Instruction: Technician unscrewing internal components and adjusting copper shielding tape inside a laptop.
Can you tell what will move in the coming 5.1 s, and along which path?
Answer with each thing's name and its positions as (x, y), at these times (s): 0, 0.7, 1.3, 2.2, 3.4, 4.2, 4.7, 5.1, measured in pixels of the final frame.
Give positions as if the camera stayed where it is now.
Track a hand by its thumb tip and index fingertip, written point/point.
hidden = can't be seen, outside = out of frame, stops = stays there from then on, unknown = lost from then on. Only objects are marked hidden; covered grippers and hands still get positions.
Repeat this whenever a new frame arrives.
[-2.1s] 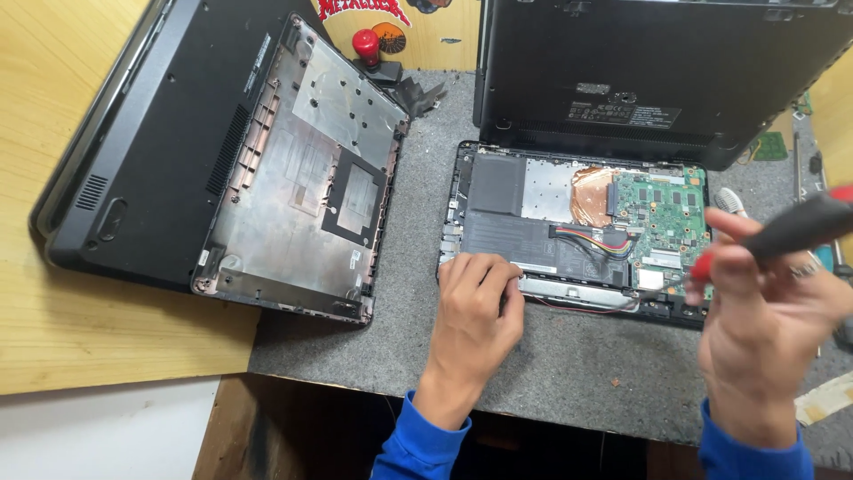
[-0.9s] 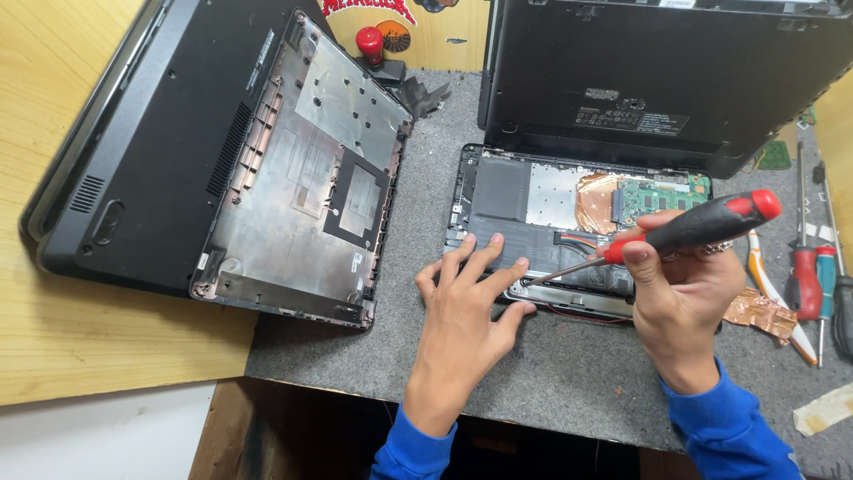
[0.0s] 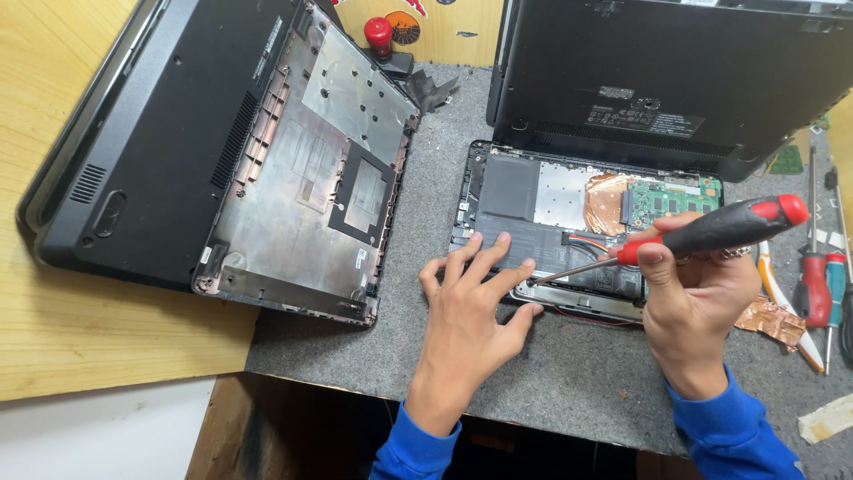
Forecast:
large red and black screwdriver: (677, 244) (623, 231) (617, 217) (603, 227) (574, 217) (580, 221) (617, 240) (633, 244)
left hand: (535, 309)/(532, 271) (543, 297)/(544, 274) (556, 270)/(551, 274) (551, 278)/(543, 273) (551, 274)/(555, 265) (548, 276)/(550, 271) (547, 281)/(548, 272) (550, 276)/(557, 266)
right hand: (646, 245)/(661, 226) (566, 246)/(607, 234) (553, 226)/(578, 234) (547, 257)/(571, 240) (582, 245)/(557, 222) (585, 246)/(558, 223) (548, 266)/(583, 247) (581, 248)/(561, 239)

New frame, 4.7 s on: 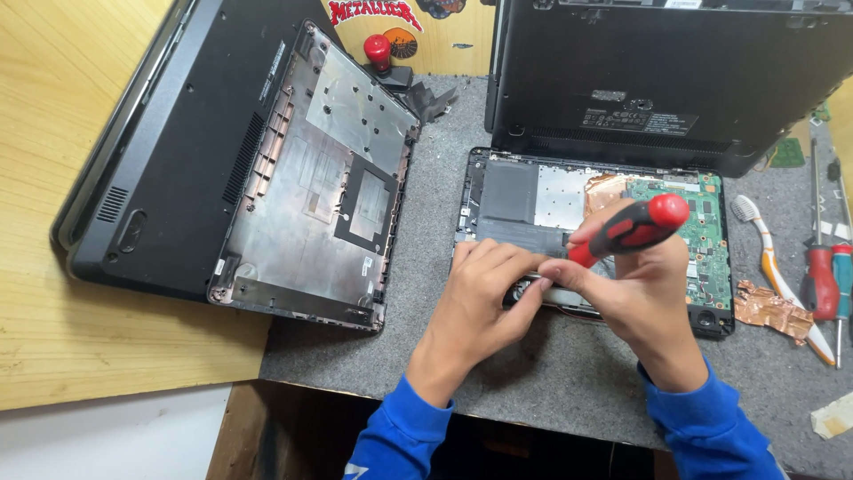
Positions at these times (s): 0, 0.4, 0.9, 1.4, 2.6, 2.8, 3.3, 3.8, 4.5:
large red and black screwdriver: (609, 239) (622, 242) (782, 201) (779, 207) outside outside outside (849, 361) (837, 362)
left hand: (544, 281)/(545, 272) (546, 277)/(553, 266) (423, 157)/(423, 143) (433, 153)/(437, 150) (647, 290)/(638, 300) (640, 288)/(633, 301) (640, 304)/(657, 303) stops
right hand: (543, 267)/(577, 247) (572, 248)/(554, 239) (750, 159)/(711, 198) (807, 159)/(752, 194) outside/(833, 323) (827, 344)/(813, 321) outside/(844, 340) (835, 360)/(800, 328) (814, 351)/(784, 327)

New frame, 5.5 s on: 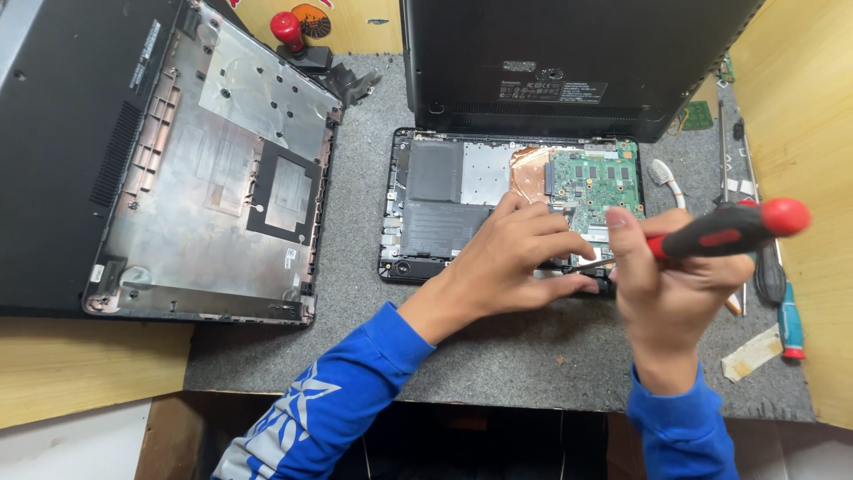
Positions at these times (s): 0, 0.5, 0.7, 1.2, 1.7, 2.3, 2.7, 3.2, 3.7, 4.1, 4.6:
large red and black screwdriver: (686, 243) (648, 216) (655, 205) (674, 210) (670, 229) (657, 222) (694, 231) (690, 235) (690, 231) (692, 214) (650, 212)
left hand: (594, 291)/(587, 259) (590, 266)/(585, 264) (590, 265)/(589, 266) (599, 262)/(590, 265) (602, 269)/(599, 263) (597, 268)/(597, 271) (607, 277)/(575, 275) (607, 271)/(618, 252) (616, 289)/(608, 273) (604, 264)/(621, 264) (593, 265)/(594, 276)
right hand: (618, 207)/(619, 247) (646, 236)/(610, 183) (645, 229)/(613, 220) (634, 235)/(620, 222) (666, 256)/(633, 199) (605, 252)/(633, 231) (653, 260)/(642, 198) (686, 265)/(641, 214) (623, 263)/(663, 228) (693, 251)/(670, 188) (600, 228)/(633, 215)

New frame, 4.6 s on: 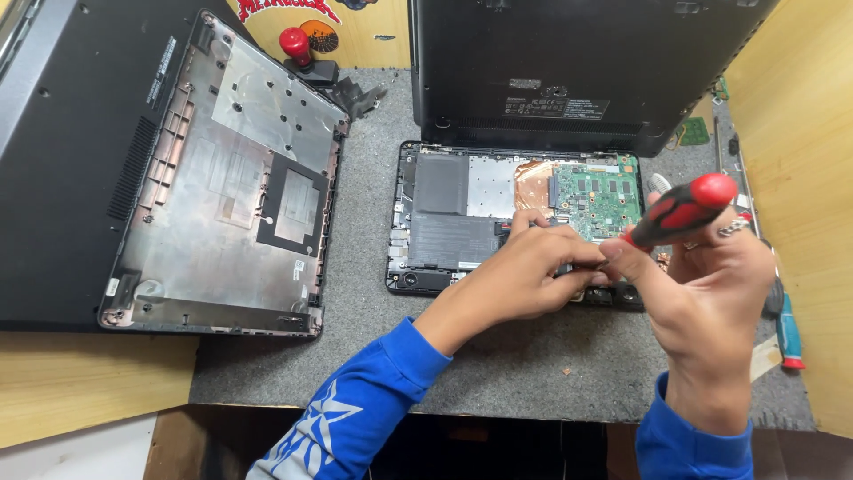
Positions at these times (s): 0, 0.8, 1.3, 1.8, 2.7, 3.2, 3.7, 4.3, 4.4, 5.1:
large red and black screwdriver: (656, 227) (681, 230) (658, 224) (650, 222) (678, 242) (780, 267) (731, 172) (694, 191) stops
left hand: (600, 277)/(601, 288) (603, 275)/(613, 269) (599, 277)/(612, 270) (594, 274)/(604, 271) (607, 284)/(609, 287) (579, 270)/(604, 253) (546, 228)/(540, 208) (561, 233)/(561, 228) (556, 231)/(562, 227) (552, 228)/(553, 228)
right hand: (608, 241)/(640, 229) (657, 256)/(659, 202) (621, 254)/(617, 213) (617, 263)/(619, 205) (610, 234)/(643, 257) (782, 236)/(805, 252) (707, 158)/(723, 155) (590, 199)/(593, 195) (581, 207)/(578, 201) (569, 219)/(570, 211)

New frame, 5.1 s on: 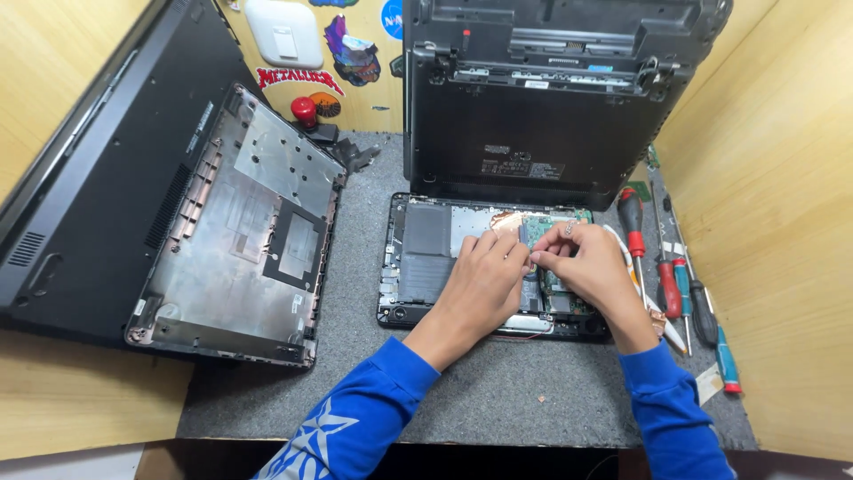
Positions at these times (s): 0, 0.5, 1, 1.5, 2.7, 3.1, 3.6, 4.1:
opened laptop with exposed motherboard: (494, 265) (494, 265) (494, 265) (494, 265) (494, 265) (494, 265) (497, 267) (493, 296)
left hand: (520, 266)/(522, 266) (527, 268)/(530, 259) (527, 271)/(531, 260) (519, 269)/(522, 262) (515, 265)/(518, 261) (513, 262)/(517, 258) (407, 198)/(409, 187) (412, 206)/(403, 213)
right hand: (535, 260)/(536, 254) (543, 259)/(539, 256) (541, 258)/(541, 248) (550, 259)/(542, 238) (544, 257)/(543, 234) (535, 255)/(537, 239) (596, 214)/(596, 218) (593, 231)/(592, 247)

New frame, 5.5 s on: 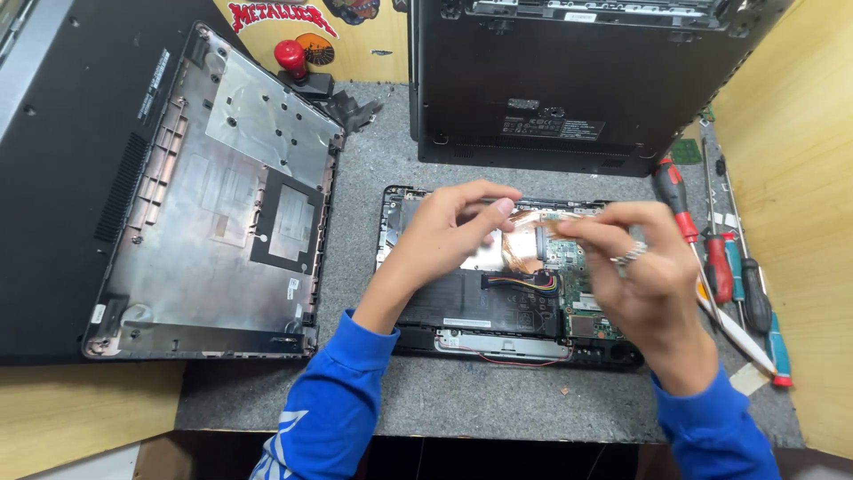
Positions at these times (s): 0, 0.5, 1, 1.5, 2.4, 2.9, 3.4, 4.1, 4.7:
crinkled copper foil piece: (557, 224) (512, 242) stops
left hand: (509, 205)/(522, 200) (505, 236)/(513, 220) (503, 232)/(509, 216) (505, 234)/(513, 221) (502, 264)/(509, 224) (494, 257)/(516, 232) (498, 259)/(513, 238) (497, 261)/(522, 223) (498, 258)/(513, 226)
right hand: (582, 228)/(567, 223) (528, 255)/(516, 262) (527, 253)/(517, 254) (522, 258)/(518, 254) (542, 265)/(521, 275) (542, 270)/(510, 273) (538, 273)/(514, 269) (543, 265)/(521, 274) (545, 265)/(514, 272)

